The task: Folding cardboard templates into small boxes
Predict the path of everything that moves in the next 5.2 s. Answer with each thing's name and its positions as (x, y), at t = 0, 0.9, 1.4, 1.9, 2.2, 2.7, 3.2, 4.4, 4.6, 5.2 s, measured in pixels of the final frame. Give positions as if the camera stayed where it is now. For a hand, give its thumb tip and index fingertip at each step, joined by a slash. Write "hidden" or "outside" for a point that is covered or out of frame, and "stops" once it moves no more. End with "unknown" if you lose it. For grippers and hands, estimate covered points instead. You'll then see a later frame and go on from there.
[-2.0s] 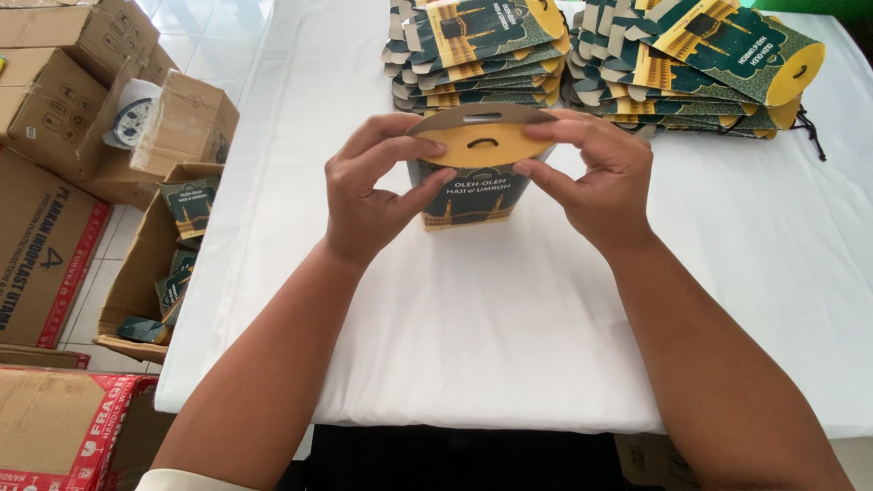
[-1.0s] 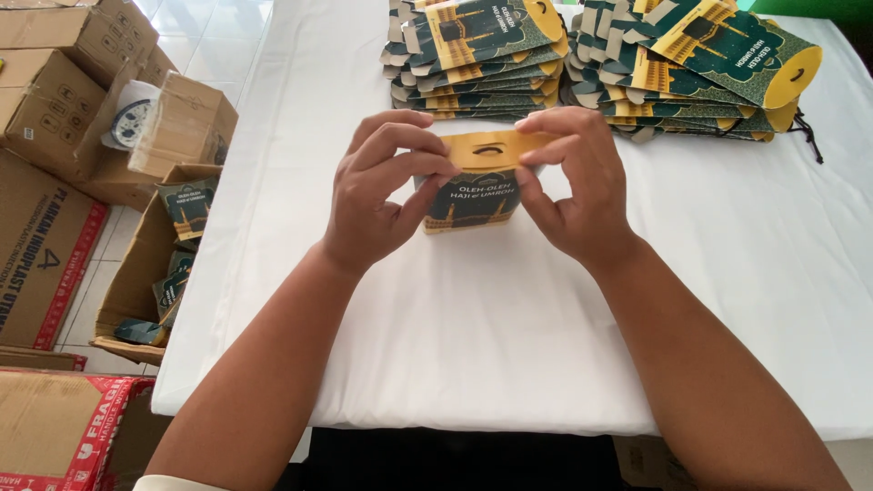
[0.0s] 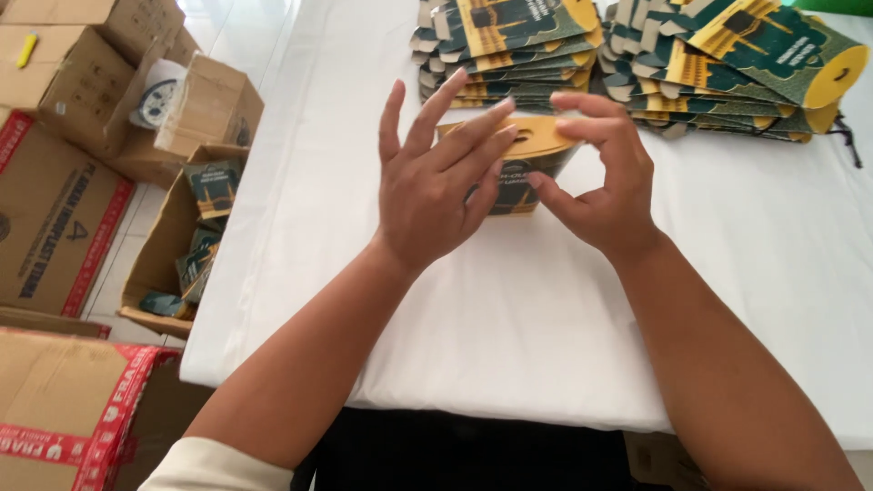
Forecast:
green and yellow cardboard gift box: (507, 161) (136, 200) (163, 266) hidden hidden hidden hidden hidden hidden hidden
green and yellow cardboard gift box: (772, 41) (772, 41) (772, 41) (772, 32) (768, 30) (574, 13) (468, 82) (538, 116) (524, 119) (571, 119)
left hand: (503, 156)/(515, 122) (128, 200)/(82, 211) (334, 102)/(311, 71) (512, 197)/(501, 169) (510, 197)/(500, 170) (521, 185)/(512, 110) (455, 101)/(442, 98) (523, 198)/(475, 72) (506, 173)/(477, 106) (480, 187)/(436, 98)
right hand: (533, 167)/(561, 128) (516, 202)/(524, 128) (507, 197)/(507, 156) (736, 56)/(767, 25) (753, 64)/(776, 61) (613, 90)/(624, 25) (519, 149)/(582, 75) (524, 190)/(517, 108) (528, 168)/(571, 80) (540, 166)/(544, 123)

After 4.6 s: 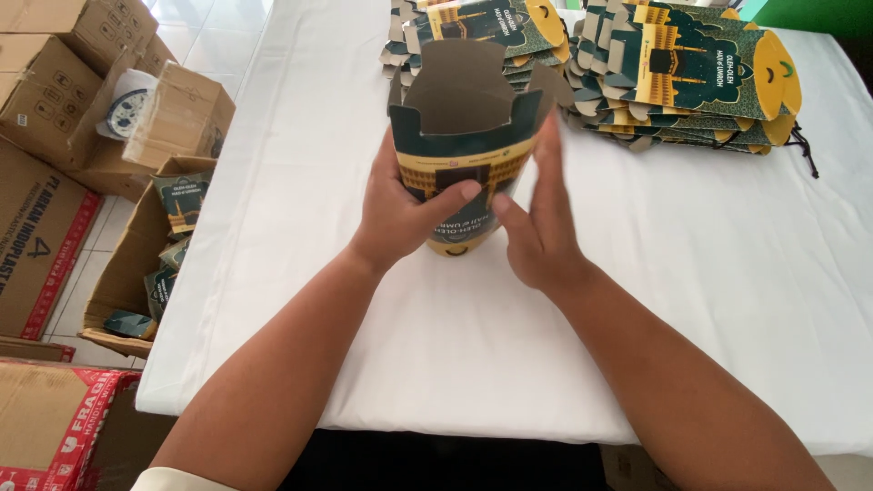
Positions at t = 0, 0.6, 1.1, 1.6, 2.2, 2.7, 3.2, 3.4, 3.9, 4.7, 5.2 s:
green and yellow cardboard gift box: (464, 157) (481, 173) (496, 171) (488, 167) (469, 168) (486, 178) (494, 178) (493, 172) (490, 170) (498, 196) (495, 191)
left hand: (475, 192)/(446, 125) (446, 209)/(397, 121) (444, 166)/(459, 146) (435, 156)/(450, 148) (473, 222)/(482, 158) (477, 212)/(477, 164) (474, 211)/(475, 192) (473, 204)/(472, 186) (437, 164)/(406, 79) (500, 246)/(498, 201) (497, 233)/(495, 206)
right hand: (496, 188)/(536, 101) (508, 186)/(511, 143) (522, 180)/(502, 165) (543, 159)/(523, 153) (509, 223)/(537, 173) (508, 203)/(510, 176) (501, 203)/(485, 188) (503, 199)/(508, 180) (533, 188)/(557, 158) (536, 218)/(540, 207) (520, 226)/(520, 207)

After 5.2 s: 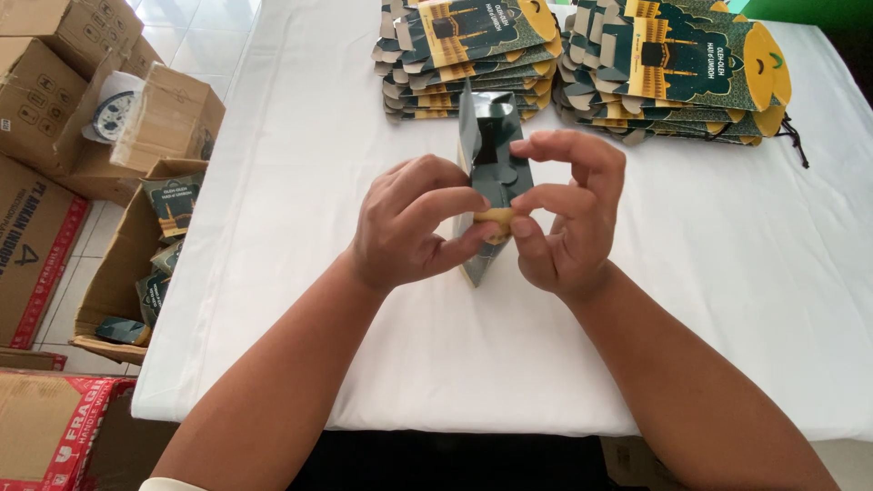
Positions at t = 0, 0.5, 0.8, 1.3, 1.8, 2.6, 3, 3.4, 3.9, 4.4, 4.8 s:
green and yellow cardboard gift box: (494, 184) (472, 169) (484, 125) (500, 161) (499, 165) (471, 165) (470, 163) (453, 139) (464, 134) (471, 132) (428, 152)
left hand: (494, 228)/(493, 201) (493, 216)/(448, 169) (446, 162)/(429, 128) (478, 191)/(430, 192) (480, 196)/(438, 195) (475, 190)/(473, 167) (485, 193)/(486, 167) (472, 167)/(462, 155) (470, 165)/(465, 131) (444, 152)/(428, 116) (485, 209)/(456, 119)
right hand: (517, 221)/(517, 202) (513, 279)/(500, 183) (559, 173)/(583, 109) (500, 162)/(506, 156) (505, 172)/(509, 179) (501, 175)/(489, 143) (498, 169)/(490, 150) (484, 178)/(492, 140) (497, 166)/(502, 133) (512, 157)/(521, 121) (482, 207)/(499, 156)

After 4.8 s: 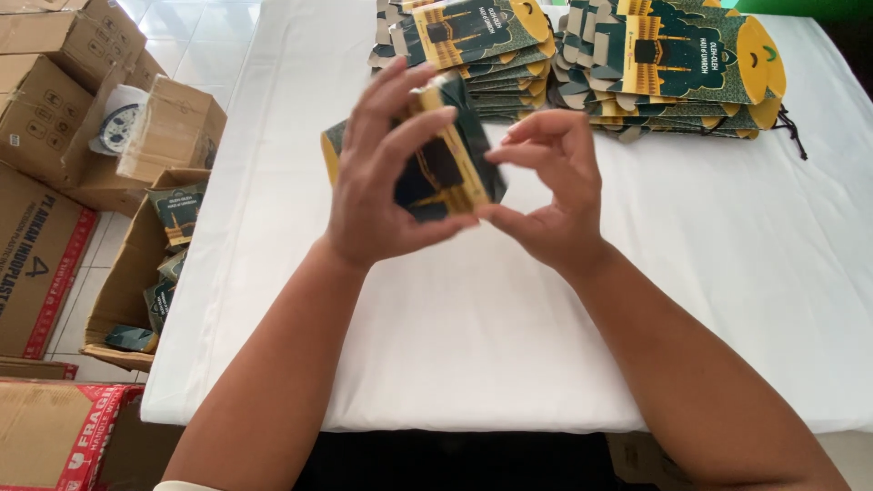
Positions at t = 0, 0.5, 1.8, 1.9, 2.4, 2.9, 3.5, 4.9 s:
green and yellow cardboard gift box: (423, 153) (429, 194) (482, 164) (480, 165) (485, 160) (490, 160) (489, 146) (481, 166)
left hand: (481, 207)/(449, 119) (464, 243)/(460, 121) (488, 210)/(475, 164) (484, 206)/(472, 160) (475, 201)/(458, 157) (482, 206)/(470, 157) (489, 203)/(433, 90) (482, 204)/(455, 145)
right hand: (478, 206)/(493, 155) (536, 141)/(511, 140) (505, 170)/(500, 141) (494, 176)/(487, 153) (500, 169)/(512, 139) (505, 162)/(503, 136) (502, 185)/(529, 113) (498, 196)/(513, 142)

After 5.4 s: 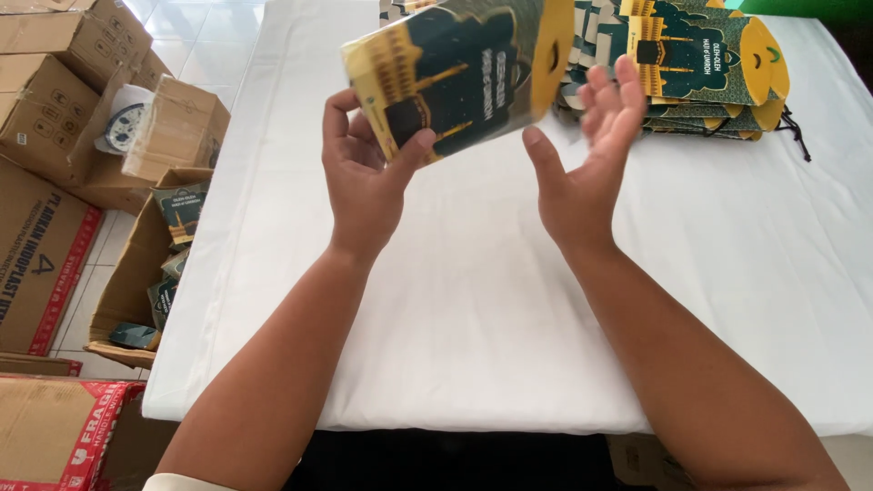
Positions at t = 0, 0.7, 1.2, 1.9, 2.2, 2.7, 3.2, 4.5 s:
green and yellow cardboard gift box: (461, 75) (470, 164) (495, 187) (490, 187) (463, 155) (463, 160) (464, 163) (467, 170)
left hand: (430, 138)/(380, 102) (494, 224)/(432, 94) (498, 227)/(470, 130) (500, 225)/(468, 135) (496, 202)/(431, 98) (461, 176)/(459, 148) (457, 169)/(441, 149) (459, 167)/(446, 161)
right hand: (533, 128)/(621, 64) (500, 194)/(506, 139) (642, 141)/(610, 117) (521, 254)/(476, 155) (498, 177)/(515, 144) (508, 157)/(507, 123) (494, 168)/(495, 128) (500, 167)/(522, 152)

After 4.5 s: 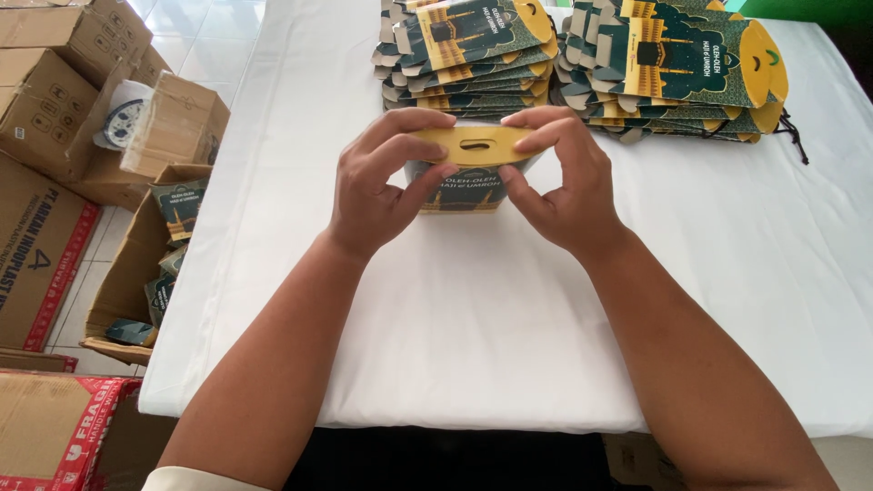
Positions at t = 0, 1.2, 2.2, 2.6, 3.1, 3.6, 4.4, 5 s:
green and yellow cardboard gift box: (468, 168) (469, 177) (323, 64) (134, 280) (160, 308) stops
flat green and yellow box template: (685, 59) (685, 59) hidden hidden hidden (690, 63) (687, 49) (461, 64)
left hand: (460, 163)/(446, 158) (438, 143)/(440, 129) (251, 120)/(216, 76) (68, 271)/(54, 291) (302, 134)/(281, 108) (448, 171)/(432, 157) (447, 172)/(432, 152) (497, 239)/(460, 123)
right hand: (500, 165)/(523, 150) (511, 164)/(517, 144) (525, 177)/(519, 143) (498, 199)/(499, 131) (476, 195)/(480, 145) (573, 75)/(596, 29) (672, 64)/(665, 50) (474, 159)/(466, 114)

